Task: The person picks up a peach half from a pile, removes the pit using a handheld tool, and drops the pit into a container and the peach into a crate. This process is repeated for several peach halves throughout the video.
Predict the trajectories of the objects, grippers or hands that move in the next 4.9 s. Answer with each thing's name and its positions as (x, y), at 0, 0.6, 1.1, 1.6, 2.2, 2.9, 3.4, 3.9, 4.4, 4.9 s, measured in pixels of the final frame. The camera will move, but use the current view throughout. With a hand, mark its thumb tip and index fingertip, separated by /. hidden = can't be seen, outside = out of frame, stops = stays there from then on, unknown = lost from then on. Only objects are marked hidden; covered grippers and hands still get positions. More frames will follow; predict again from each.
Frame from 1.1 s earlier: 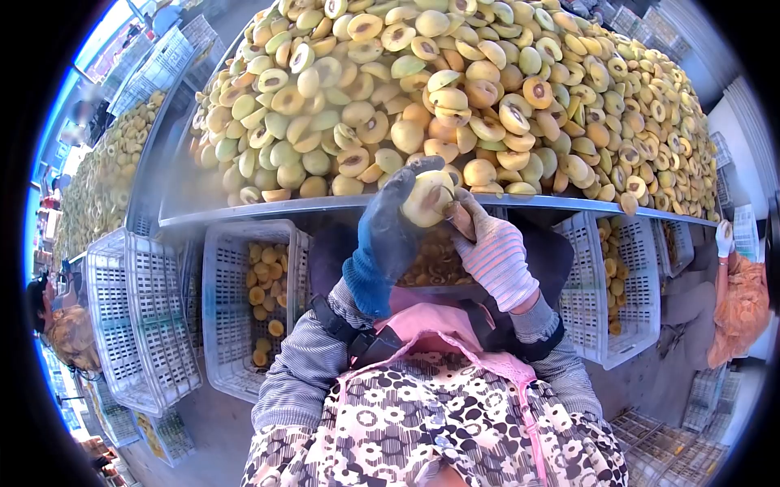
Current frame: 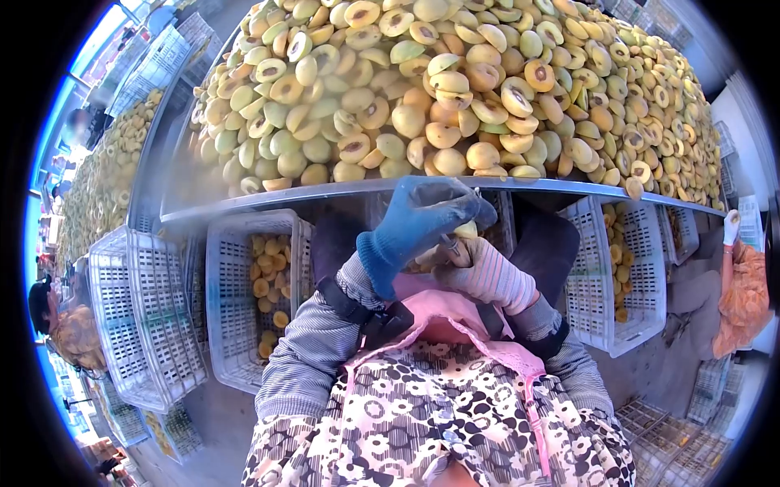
metal pitting tool: (453, 248) (463, 237) (450, 221) (453, 182) (460, 203) (463, 203) (463, 223) (457, 241) (449, 225) (437, 178)
greenish-yellow peach half: hidden hidden (330, 125) (424, 161) (439, 181) (444, 181) (468, 189) (274, 206) hidden hidden
left hand: (468, 201)/(478, 201) (307, 170)/(286, 162) (318, 117)/(328, 115) (422, 138)/(430, 114) (413, 147)/(440, 139) (422, 143)/(445, 138) (466, 168)/(482, 168) (286, 192)/(279, 186) (313, 91)/(290, 76) (357, 113)/(412, 109)
right hand: (435, 269)/(421, 248) (471, 247)/(471, 241) (444, 233)/(447, 217) (450, 198)/(459, 153) (454, 214)/(464, 183) (461, 213)/(467, 187) (449, 240)/(446, 231) (466, 248)/(468, 244) (442, 216)/(448, 211) (429, 192)/(434, 160)

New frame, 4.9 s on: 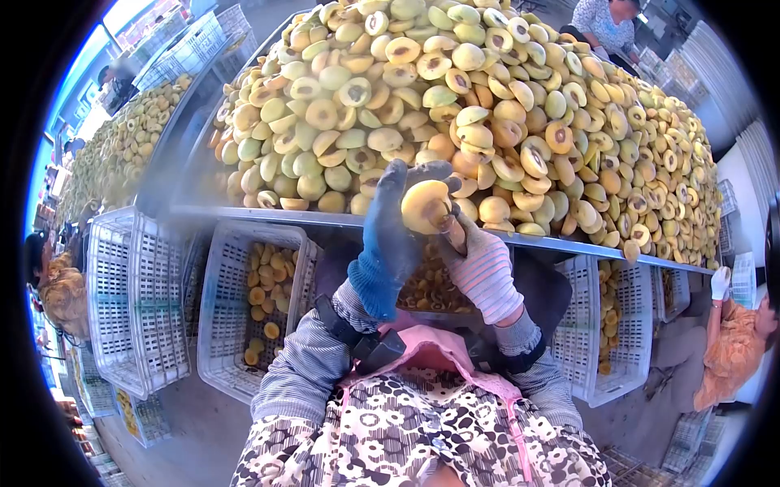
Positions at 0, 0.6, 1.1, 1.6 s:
metal pitting tool: (452, 229) (447, 269) (457, 270) (465, 245)
golden yellow peach half: (427, 206) (446, 238) hidden hidden
left hand: (393, 161)/(442, 164) (433, 187)/(460, 210) (338, 182)/(335, 149) (386, 135)/(388, 123)
right hand: (443, 241)/(452, 211) (425, 291)/(420, 284) (461, 276)/(464, 271) (457, 258)/(462, 229)

